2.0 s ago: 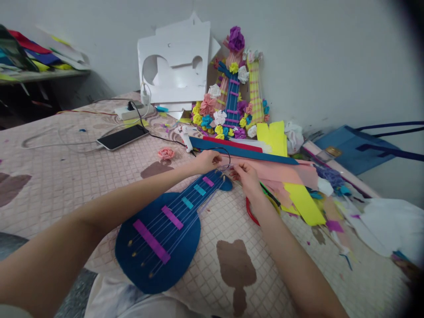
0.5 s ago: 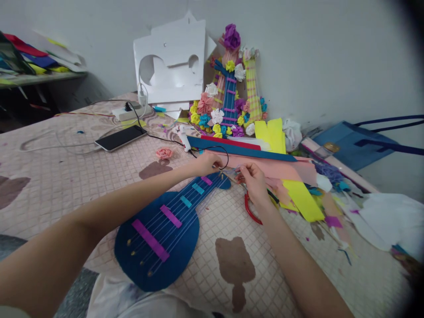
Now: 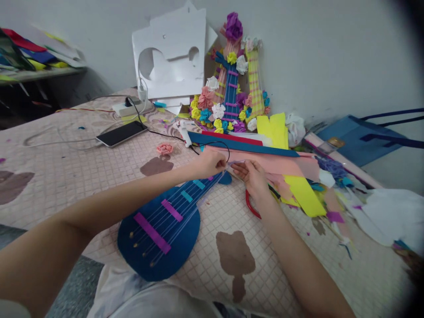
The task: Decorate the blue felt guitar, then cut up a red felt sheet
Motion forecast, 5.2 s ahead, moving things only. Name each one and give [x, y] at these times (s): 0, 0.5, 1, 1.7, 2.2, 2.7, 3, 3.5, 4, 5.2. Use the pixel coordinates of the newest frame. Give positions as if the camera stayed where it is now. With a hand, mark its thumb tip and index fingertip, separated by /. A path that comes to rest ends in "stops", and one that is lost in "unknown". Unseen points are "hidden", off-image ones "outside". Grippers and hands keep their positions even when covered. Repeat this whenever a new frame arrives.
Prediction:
blue felt guitar: [172, 211] [172, 211] [172, 211] [172, 211] [172, 211] [172, 211] [172, 211] [172, 211] [175, 201] [181, 188]
white hot glue gun: [185, 136] [185, 136] [185, 136] [185, 136] [185, 136] [185, 136] [185, 136] [185, 136] [185, 136] [206, 95]
pale blue yarn: [229, 165] [230, 171] [227, 177] [215, 194] [195, 217] [195, 220] [189, 226] [183, 235] [185, 226] [184, 216]
left hand: [221, 168]/[224, 168] [221, 184]/[220, 184] [224, 183]/[223, 181] [193, 203]/[197, 205] [153, 264]/[159, 268] [150, 263]/[151, 271] [151, 263]/[152, 270] [149, 262]/[152, 268] [148, 253]/[162, 249] [155, 232]/[166, 228]
right hand: [244, 159]/[246, 163] [239, 163]/[243, 163] [227, 179]/[224, 184] [229, 185]/[229, 187] [228, 187]/[228, 189] [230, 188]/[230, 190] [221, 199]/[217, 194] [205, 219]/[202, 219] [214, 203]/[213, 204] [201, 109]/[199, 109]

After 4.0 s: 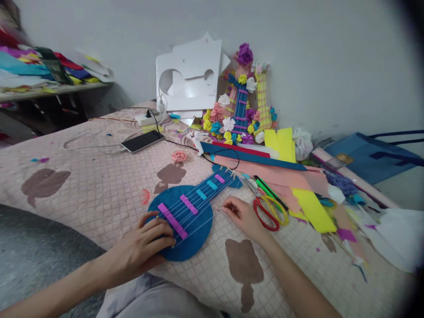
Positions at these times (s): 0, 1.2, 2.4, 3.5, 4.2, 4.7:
blue felt guitar: [189, 205] [193, 193] [190, 191] stops
white hot glue gun: [197, 144] [219, 111] hidden [209, 230] [192, 240] [191, 240]
pale blue yarn: [197, 229] [198, 219] [197, 214] stops
left hand: [165, 250]/[177, 247] [172, 232]/[181, 228] [167, 225]/[177, 214] [164, 230]/[168, 231] stops
right hand: [225, 209]/[223, 210] [215, 122]/[213, 122] unknown

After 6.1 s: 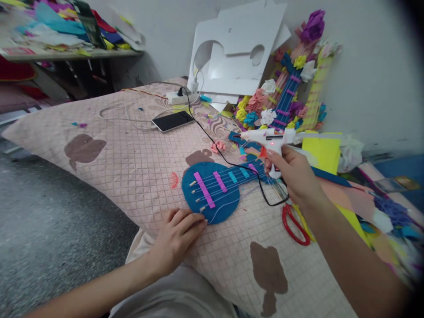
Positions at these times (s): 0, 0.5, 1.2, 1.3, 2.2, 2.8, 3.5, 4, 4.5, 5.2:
white hot glue gun: [270, 140] [239, 127] [230, 133] stops
pale blue yarn: [223, 206] [223, 206] [223, 206] [223, 206] [218, 221] [219, 213] [219, 207] [219, 206] [219, 207] [223, 204]
left hand: [201, 231]/[209, 224] [200, 234]/[211, 227] [201, 236]/[211, 227] [201, 236]/[211, 227] [201, 235]/[211, 226] [205, 241]/[213, 234] [188, 180]/[191, 173] [195, 182]/[197, 183] [195, 181]/[197, 180] [204, 169]/[205, 164]
right hand: [267, 151]/[269, 158] [235, 134]/[236, 133] [228, 142]/[233, 134] [233, 141]/[237, 135] [220, 222]/[221, 225] [223, 213]/[224, 217] [223, 208]/[222, 209] [223, 207]/[222, 210] [223, 207]/[222, 209] [225, 205]/[227, 204]

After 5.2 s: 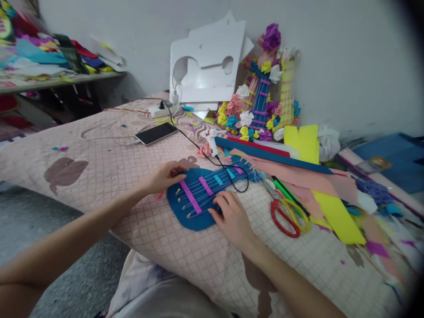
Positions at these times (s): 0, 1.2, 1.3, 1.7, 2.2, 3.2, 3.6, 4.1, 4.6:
blue felt guitar: [205, 187] [207, 202] stops
pale blue yarn: [211, 208] [225, 209] [225, 209] [225, 209] [225, 209] [225, 209] [225, 209] [251, 180] [251, 178]
left hand: [188, 177]/[189, 171] [217, 169]/[218, 168] [218, 167]/[219, 166] [215, 165]/[216, 166] [217, 174]/[213, 177] [218, 180]/[214, 182] stops
right hand: [212, 209]/[213, 207] [250, 191]/[249, 190] [249, 187]/[250, 185] [248, 180]/[248, 181] [257, 149]/[258, 150] [257, 150]/[252, 147] [260, 173]/[259, 174] [258, 174]/[260, 177] [259, 161]/[260, 164]

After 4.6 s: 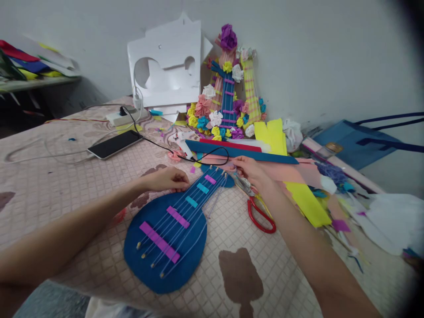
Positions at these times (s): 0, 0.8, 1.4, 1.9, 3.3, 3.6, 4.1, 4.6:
pale blue yarn: [222, 181] [225, 179] [225, 178] [224, 174] [228, 178] [229, 177] [229, 178] [222, 171]
left hand: [190, 188]/[188, 191] [199, 184]/[198, 184] [201, 185]/[201, 185] [200, 186]/[199, 185] [179, 192]/[180, 190] [175, 196]/[178, 194] [162, 218]/[168, 216] [183, 193]/[186, 193]
right hand: [231, 161]/[233, 163] [233, 178]/[229, 177] [232, 172]/[230, 173] [231, 171]/[230, 171] [237, 176]/[235, 176] [239, 177]/[237, 177] [238, 181]/[234, 180] [225, 169]/[223, 170]

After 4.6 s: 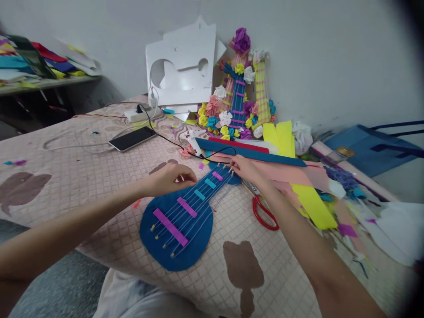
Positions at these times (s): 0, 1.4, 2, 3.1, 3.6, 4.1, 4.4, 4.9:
pale blue yarn: [230, 168] [231, 168] [231, 165] [230, 165] [238, 164] [265, 192] [234, 216] [230, 256]
red and yellow handled scissors: [262, 205] [271, 198] [263, 185] [257, 177] [267, 183] [289, 214] [272, 210] [268, 206]
left hand: [193, 185]/[196, 185] [230, 170]/[230, 167] [231, 162]/[235, 160] [230, 161]/[233, 162] [236, 155]/[242, 153] [268, 183]/[277, 185] [241, 274]/[269, 282] [168, 230]/[172, 197]
right hand: [232, 167]/[230, 167] [270, 205]/[272, 203] [261, 188]/[263, 190] [253, 179]/[256, 185] [263, 187]/[263, 187] [283, 215]/[283, 213] [270, 213]/[274, 207] [266, 207]/[266, 200]

